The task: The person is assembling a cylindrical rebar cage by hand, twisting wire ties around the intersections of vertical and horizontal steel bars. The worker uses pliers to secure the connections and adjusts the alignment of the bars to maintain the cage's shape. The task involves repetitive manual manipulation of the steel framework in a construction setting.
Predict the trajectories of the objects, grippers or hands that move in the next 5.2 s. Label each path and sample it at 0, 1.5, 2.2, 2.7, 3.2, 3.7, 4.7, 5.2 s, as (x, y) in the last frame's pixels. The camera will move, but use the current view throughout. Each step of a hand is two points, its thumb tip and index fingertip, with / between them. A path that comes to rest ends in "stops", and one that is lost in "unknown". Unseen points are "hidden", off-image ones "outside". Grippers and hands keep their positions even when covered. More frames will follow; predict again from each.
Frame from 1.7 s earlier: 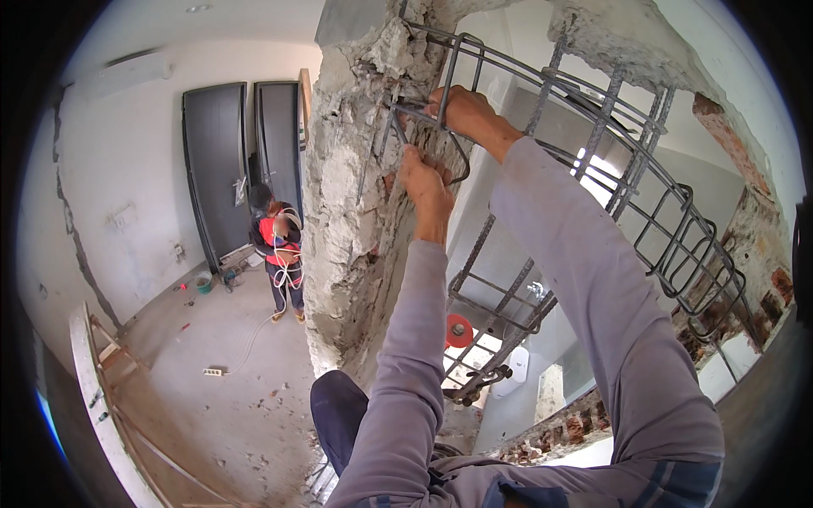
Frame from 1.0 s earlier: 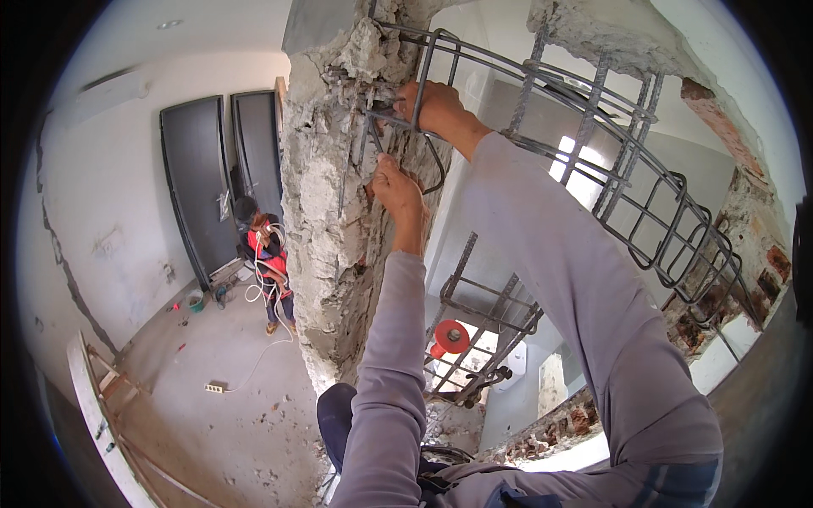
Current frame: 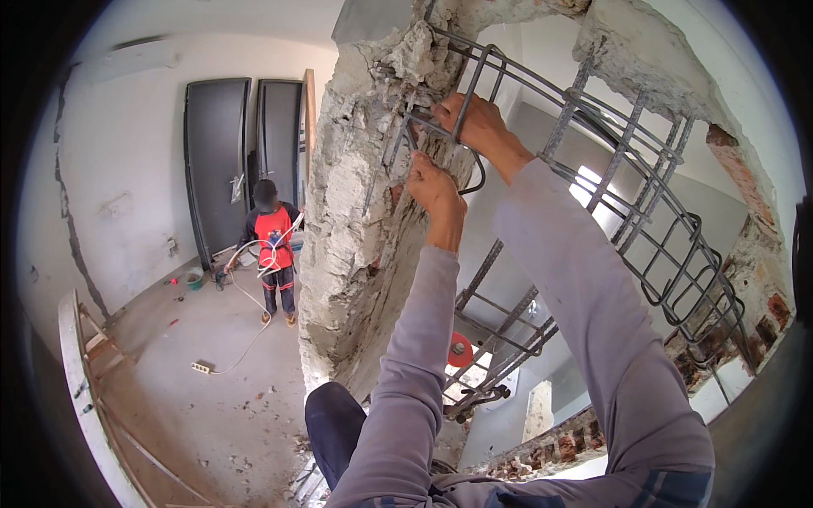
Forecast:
rectangular steel stirrup: (447, 155) (433, 154) (434, 144) (432, 145) (428, 140) (431, 132) (431, 129) (415, 135)
long rebar with hooked end: (597, 222) (584, 215) (588, 220) (583, 216) (589, 220) (589, 216) (574, 209) (579, 219)
left hand: (413, 151)/(430, 163) (405, 137)/(411, 153) (402, 145)/(402, 157) (397, 147)/(398, 155) (400, 142)/(399, 151) (397, 140)/(396, 151) (393, 148)/(399, 151) (384, 148)/(396, 153)
right hand: (436, 109)/(449, 114) (433, 114)/(449, 114) (434, 114)/(454, 118) (439, 116)/(453, 115) (445, 113)/(451, 114) (470, 120)/(477, 121) (441, 141)/(434, 133) (426, 162)/(413, 166)

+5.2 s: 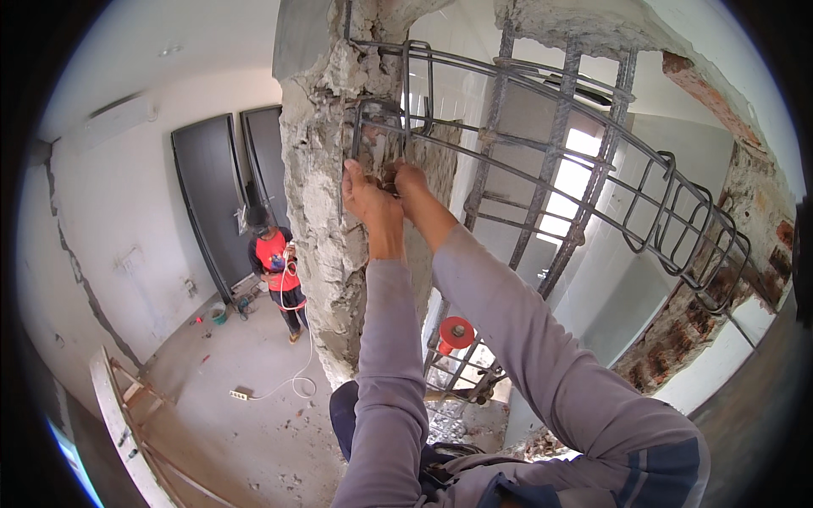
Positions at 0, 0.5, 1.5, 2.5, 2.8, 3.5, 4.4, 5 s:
rectangular steel stirrup: (381, 140) (394, 126) (380, 111) hidden hidden (370, 108) (346, 110) (367, 107)
long rebar with hooked end: (549, 184) (546, 189) (550, 212) (524, 248) (564, 258) (541, 228) (548, 254) (540, 234)
long rebar with hooked end: (572, 102) (572, 102) (572, 102) (606, 168) (625, 171) (560, 146) (589, 167) (567, 148)
left hand: (347, 161)/(359, 163) (377, 152)/(380, 156) (377, 102)/(370, 121) (324, 128)/(310, 116) (360, 127)/(338, 111) (349, 108)/(349, 119) (331, 112)/(322, 112) (348, 112)/(346, 117)
right hand: (395, 162)/(385, 169) (408, 155)/(398, 166) (585, 376)/(567, 367) (736, 256)/(738, 249) (743, 270)/(745, 261) (741, 273)/(742, 276) (739, 261)/(741, 260) (742, 272)/(740, 260)

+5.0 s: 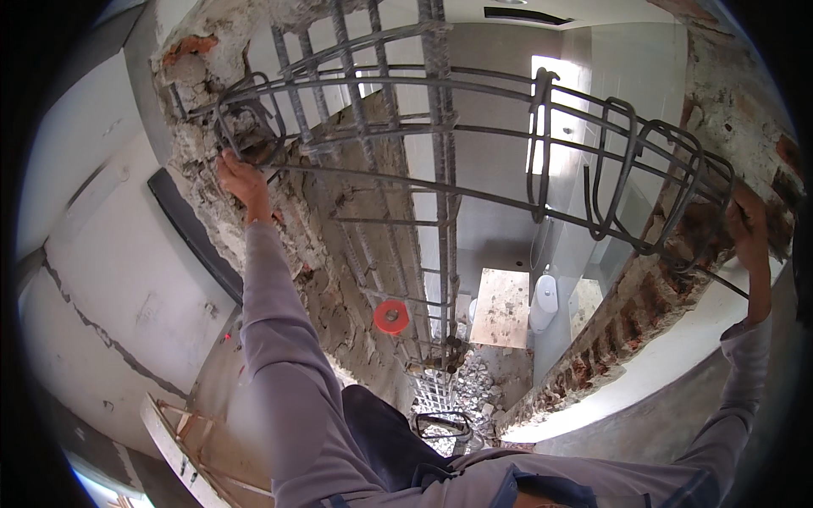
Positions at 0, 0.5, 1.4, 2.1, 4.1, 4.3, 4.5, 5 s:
long rebar with hooked end: (464, 192) (469, 177) (478, 214) (486, 212) (421, 179) (451, 173) (425, 164) (405, 162)
long rebar with hooked end: (476, 86) (484, 58) (531, 114) (519, 111) (481, 84) (509, 87) (450, 60) (449, 60)
left hand: (227, 153)/(233, 153) (222, 149)/(233, 153) (211, 163)/(206, 155) (229, 163)/(214, 153) (224, 157)/(215, 148) (229, 154)/(231, 149) (225, 150)/(238, 155) (230, 151)/(243, 154)
right hand: (731, 205)/(727, 189) (720, 162)/(717, 140) (705, 154)/(712, 160) (723, 210)/(728, 197) (347, 103)/(336, 88) (370, 91)/(341, 74) (376, 85)/(361, 75) (281, 100)/(265, 95)

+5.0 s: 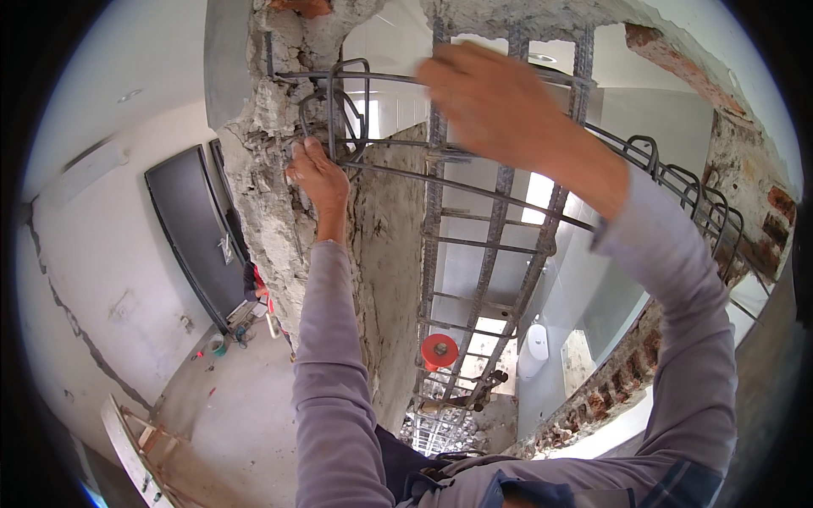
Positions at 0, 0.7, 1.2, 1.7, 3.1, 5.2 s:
rectangular steel stirrup: (330, 124) (337, 125) (330, 138) (324, 150) hidden (330, 172)
rectangular steel stirrup: (349, 112) (363, 110) hidden hidden hidden (397, 140)
long rebar with hooked end: (495, 196) (498, 186) (508, 220) (516, 238) (550, 224) (550, 224)
long rebar with hooked end: (406, 79) (406, 79) (406, 79) (629, 169) (585, 158) (536, 152)
left hand: (309, 141)/(317, 150) (319, 137)/(323, 146) (298, 165)/(289, 154) (300, 166)/(289, 152) (561, 136)/(575, 127) (315, 181)/(304, 180)
right hand: (446, 98)/(430, 86) (374, 80)/(367, 73) (410, 191)/(417, 171) (746, 268)/(752, 259) (745, 287)/(751, 276) unknown

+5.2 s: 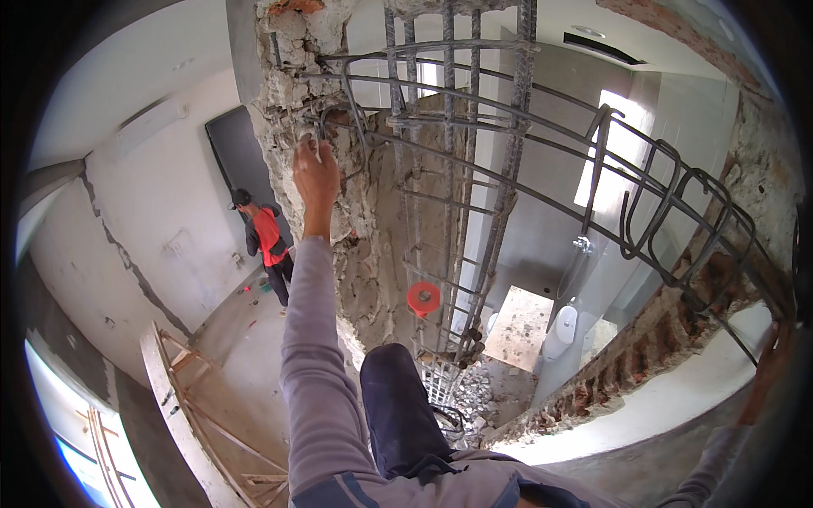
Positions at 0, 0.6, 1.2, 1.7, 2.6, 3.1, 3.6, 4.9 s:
rectangular steel stirrup: (337, 133) (339, 115) (335, 117) (346, 103) (345, 86) (345, 82) (346, 85) (339, 92)
long rebar with hooked end: (540, 121) (545, 124) (547, 109) (508, 45) (509, 37) (497, 51) (507, 69) (560, 112)
left hand: (321, 141)/(315, 140) (321, 120)/(330, 134) (330, 127)/(328, 129) (329, 111)/(326, 109) (329, 98)/(331, 99) (332, 93)/(333, 95) (331, 93)/(335, 96) (325, 96)/(325, 95)

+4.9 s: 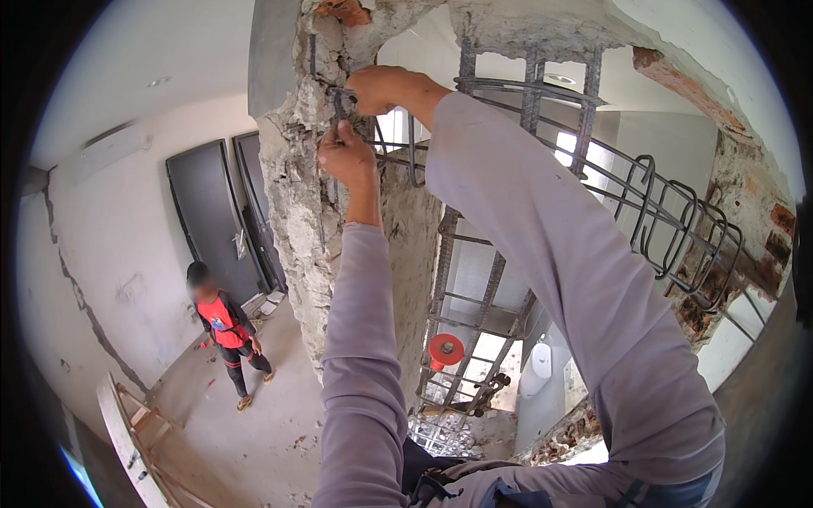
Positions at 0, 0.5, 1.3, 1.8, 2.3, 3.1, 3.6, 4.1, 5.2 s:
rectangular steel stirrup: (356, 124) (366, 125) (362, 123) (360, 124) (355, 126) (357, 142) (344, 152) (388, 108) (361, 123)
long rebar with hooked end: hidden (436, 170) (445, 171) (444, 172) (441, 180) (606, 247) (560, 229) (525, 237) (505, 239)
long rebar with hooked end: (578, 159) (581, 135) (593, 142) (583, 137) (580, 141) (568, 185) (561, 194) (561, 194) (553, 198)
left hand: (346, 126)/(343, 126) (352, 147)/(376, 147) (340, 139)/(373, 144) (335, 137)/(364, 142) (328, 139)/(349, 145) (330, 142)/(354, 146) (349, 158)/(353, 164) (441, 138)/(425, 118) (355, 94)/(361, 93)
right hand: (377, 103)/(371, 103) (381, 101)/(365, 101) (371, 97)/(392, 101) (367, 110)/(381, 113) (359, 103)/(374, 108) (351, 112)/(352, 110) (383, 130)/(379, 123) (716, 329)/(721, 317) (718, 349)/(721, 343)

